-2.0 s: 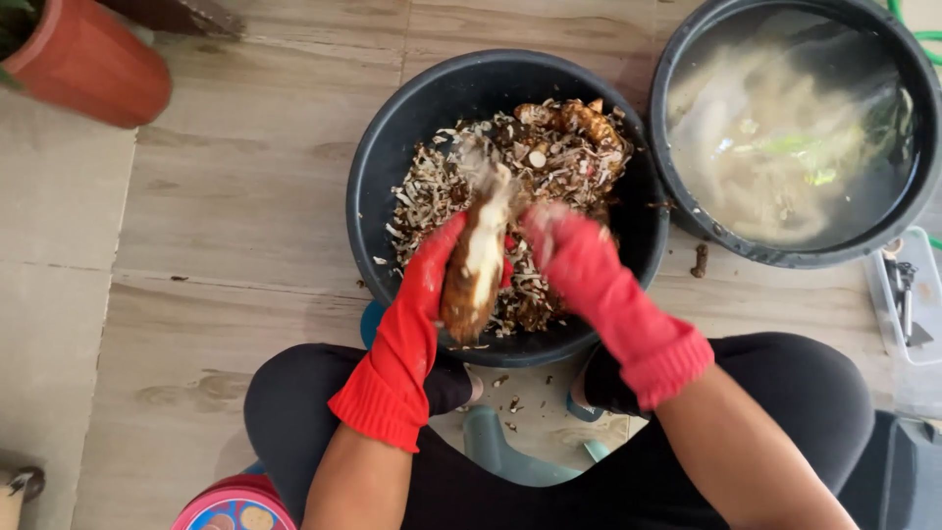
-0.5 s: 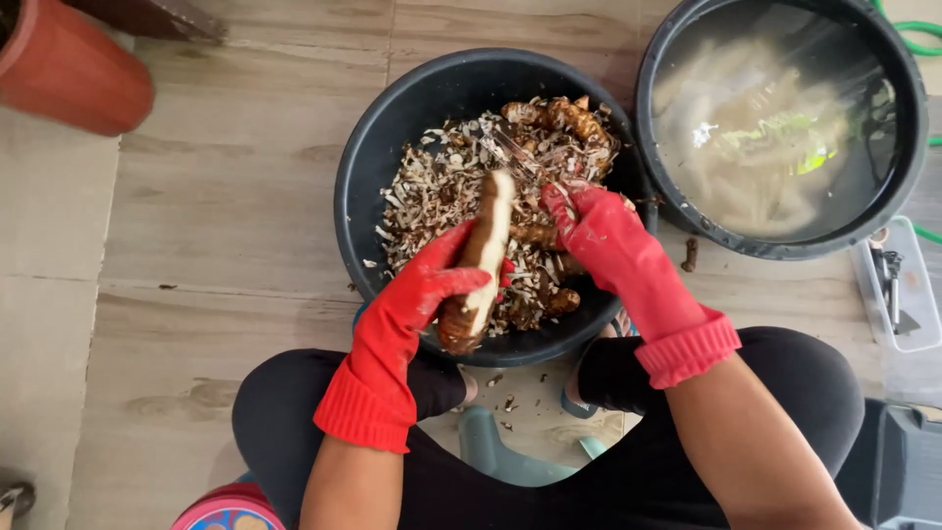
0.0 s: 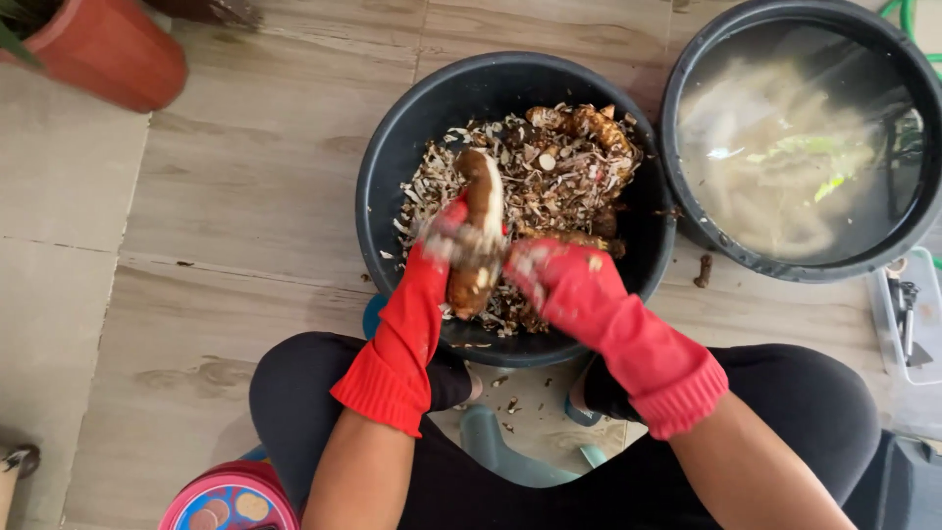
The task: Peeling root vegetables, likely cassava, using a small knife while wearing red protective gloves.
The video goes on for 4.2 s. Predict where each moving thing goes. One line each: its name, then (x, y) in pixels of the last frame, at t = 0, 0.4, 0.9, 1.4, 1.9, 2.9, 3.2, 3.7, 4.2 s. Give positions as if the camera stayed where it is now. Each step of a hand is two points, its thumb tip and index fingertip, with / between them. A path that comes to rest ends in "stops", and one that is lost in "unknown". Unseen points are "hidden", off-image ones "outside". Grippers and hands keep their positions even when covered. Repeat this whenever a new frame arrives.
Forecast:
long curved root vegetable: (480, 233) (483, 237) (498, 244) (506, 254) (518, 274) (487, 231) (473, 218) (495, 235) (498, 247)
metal vegetable peeler: (483, 252) (480, 245) (501, 224) (519, 213) (536, 183) (498, 220) (473, 247) (495, 233) (520, 201)
left hand: (487, 228)/(493, 217) (472, 219)/(481, 211) (507, 233)/(512, 210) (517, 246)/(521, 212) (526, 280)/(538, 234) (498, 209)/(496, 187) (451, 203)/(475, 194) (495, 214)/(501, 196) (488, 226)/(510, 222)
right hand: (522, 278)/(516, 269) (519, 269)/(515, 260) (550, 273)/(545, 273) (569, 224)/(566, 239) (549, 205)/(560, 235) (521, 252)/(525, 249) (524, 265)/(519, 273) (533, 255)/(527, 245) (546, 257)/(546, 244)

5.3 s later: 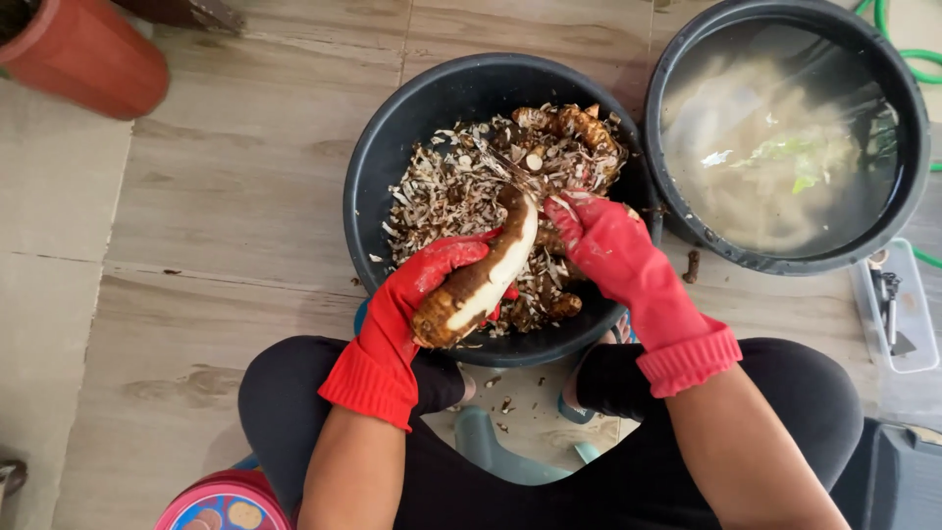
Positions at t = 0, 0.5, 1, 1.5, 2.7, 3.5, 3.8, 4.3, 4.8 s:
long curved root vegetable: (490, 274) (495, 279) (453, 220) (463, 220) (488, 250) (495, 246) (475, 235) (489, 245) (504, 262)
metal vegetable peeler: (523, 181) (535, 161) (444, 278) (456, 262) (542, 162) (499, 246) (473, 284) (491, 259) (527, 206)
left hand: (485, 252)/(515, 240) (480, 257)/(513, 231) (469, 213)/(483, 202) (465, 217)/(482, 210) (484, 225)/(499, 223) (465, 229)/(492, 235) (471, 233)/(490, 227) (489, 239)/(500, 224) (481, 230)/(518, 255)
right hand: (543, 210)/(550, 211) (556, 199)/(550, 222) (493, 289)/(490, 274) (498, 268)/(503, 277) (551, 206)/(559, 201) (517, 279)/(517, 267) (513, 299)/(513, 286) (521, 302)/(529, 311) (551, 250)/(553, 246)

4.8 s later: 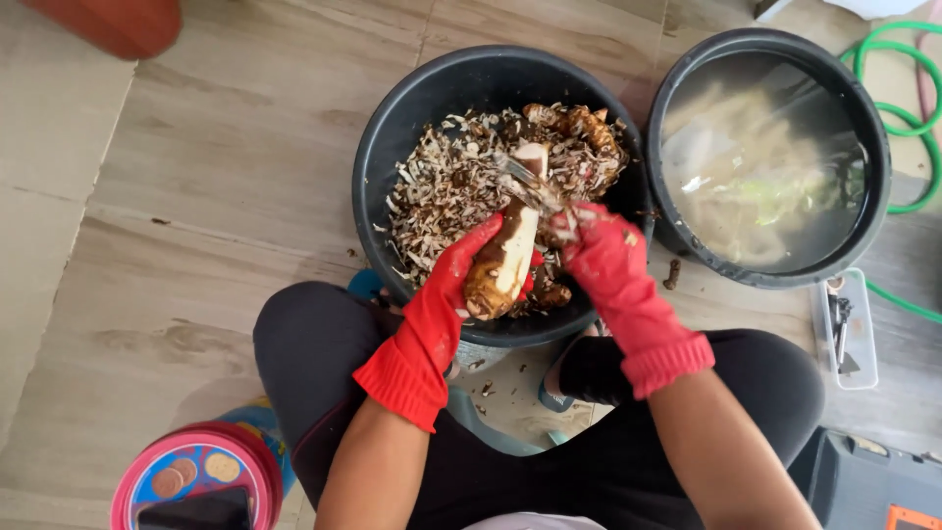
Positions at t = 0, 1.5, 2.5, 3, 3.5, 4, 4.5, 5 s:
metal vegetable peeler: (536, 191) (503, 217) (505, 225) (504, 220) (507, 215) (502, 215) (538, 183) (568, 157)
left hand: (495, 205)/(526, 235) (500, 207)/(501, 193) (498, 205)/(504, 213) (488, 208)/(503, 209) (484, 232)/(492, 225) (484, 208)/(505, 197) (500, 218)/(506, 200) (502, 216)/(509, 201)
right hand: (554, 236)/(556, 233) (530, 249)/(537, 254) (527, 252)/(535, 273) (529, 248)/(536, 262) (535, 252)/(543, 266) (529, 251)/(536, 262) (539, 245)/(550, 245) (564, 201)/(571, 214)

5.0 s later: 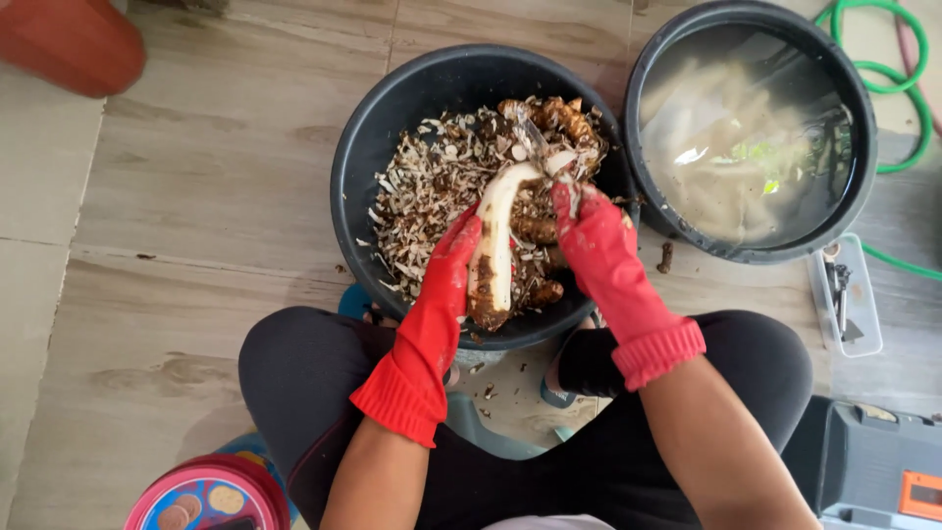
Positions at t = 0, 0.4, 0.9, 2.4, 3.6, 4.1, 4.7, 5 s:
long curved root vegetable: (495, 243) (488, 238) (466, 238) (501, 232) (501, 231) (502, 235) (492, 239) (482, 245)
metal vegetable peeler: (540, 156) (485, 237) (466, 268) (511, 180) (505, 203) (536, 160) (520, 176) (532, 168)
left hand: (477, 223)/(485, 206) (471, 227)/(500, 223) (471, 209)/(494, 205) (483, 221)/(487, 197) (521, 277)/(504, 221) (517, 287)/(502, 216) (472, 265)/(478, 238) (501, 282)/(481, 210)
right hand: (541, 201)/(550, 212) (512, 261)/(525, 272) (504, 287)/(515, 290) (525, 248)/(537, 262) (536, 228)/(549, 246) (556, 210)/(554, 221) (543, 217)/(549, 242) (552, 209)/(559, 218)

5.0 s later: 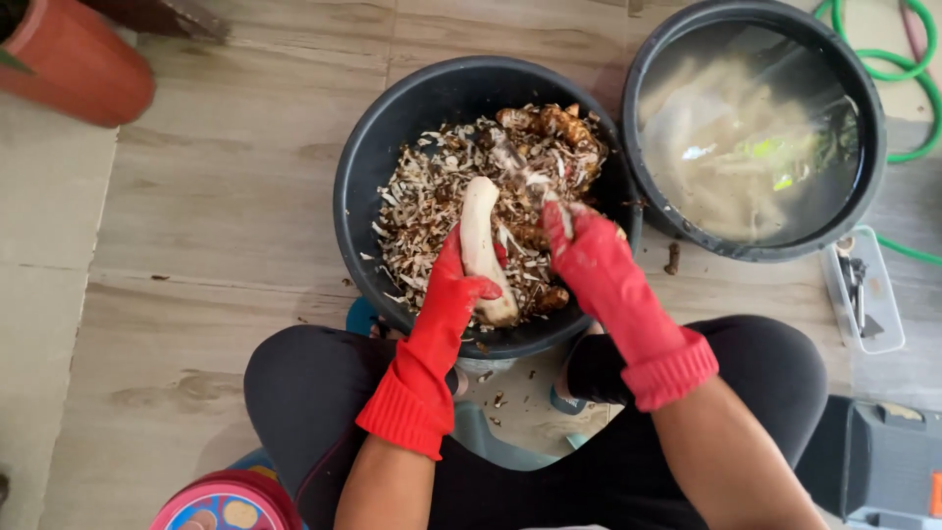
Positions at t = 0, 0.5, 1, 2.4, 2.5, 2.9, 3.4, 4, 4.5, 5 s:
long curved root vegetable: (481, 253) (487, 270) (470, 262) (463, 248) (481, 255) (479, 258) (480, 258) (477, 259) (461, 241) (468, 247)
metal vegetable peeler: (528, 177) (504, 190) (498, 204) (489, 229) (500, 206) (487, 222) (497, 210) (533, 191) (485, 240) (498, 211)
left hand: (502, 291)/(480, 219) (498, 302)/(492, 226) (440, 222)/(482, 229) (431, 227)/(477, 231) (458, 227)/(480, 227) (457, 235)/(460, 224) (455, 226)/(482, 234) (446, 233)/(489, 248) (443, 223)/(483, 239) (442, 225)/(484, 238)
right hand: (549, 216)/(558, 225) (529, 233)/(536, 234) (520, 236)/(526, 232) (521, 252)/(526, 250) (539, 235)/(533, 232) (504, 262)/(515, 259) (516, 249)/(530, 258) (529, 227)/(543, 246) (515, 265)/(542, 294) (523, 248)/(538, 258)

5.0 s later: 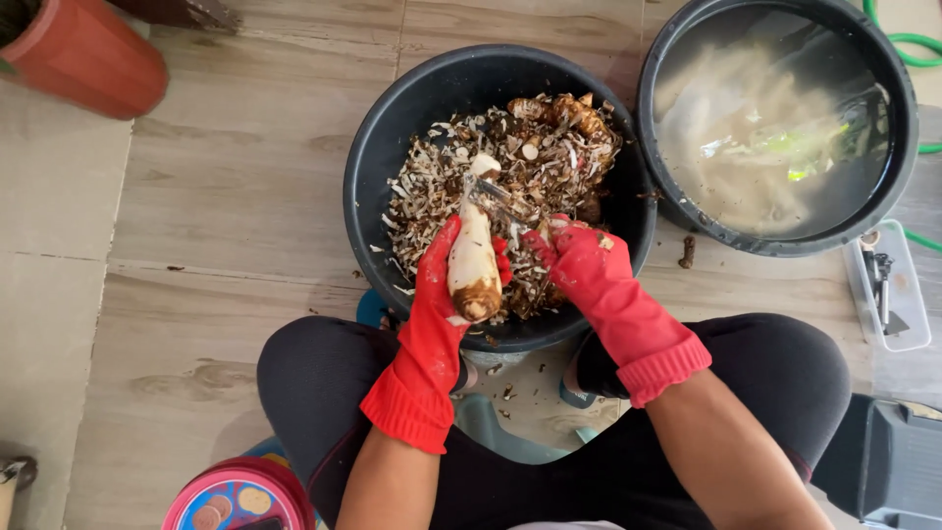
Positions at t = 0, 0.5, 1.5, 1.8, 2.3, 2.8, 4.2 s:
long curved root vegetable: (474, 241) (482, 245) (471, 237) (484, 244) (478, 234) (493, 254) (493, 251)
metal vegetable peeler: (505, 205) (502, 217) (493, 234) (510, 208) (503, 231) (523, 193) (520, 204)
left hand: (448, 219)/(491, 233) (459, 221)/(489, 229) (456, 223)/(496, 240) (466, 225)/(510, 240) (466, 225)/(481, 226) (476, 230)/(513, 265) (484, 232)/(513, 267)
right hand: (530, 242)/(545, 252) (552, 234)/(549, 228) (528, 264)/(538, 280) (527, 239)/(541, 240) (541, 260)/(547, 249) (543, 231)/(560, 231) (545, 235)/(566, 243)

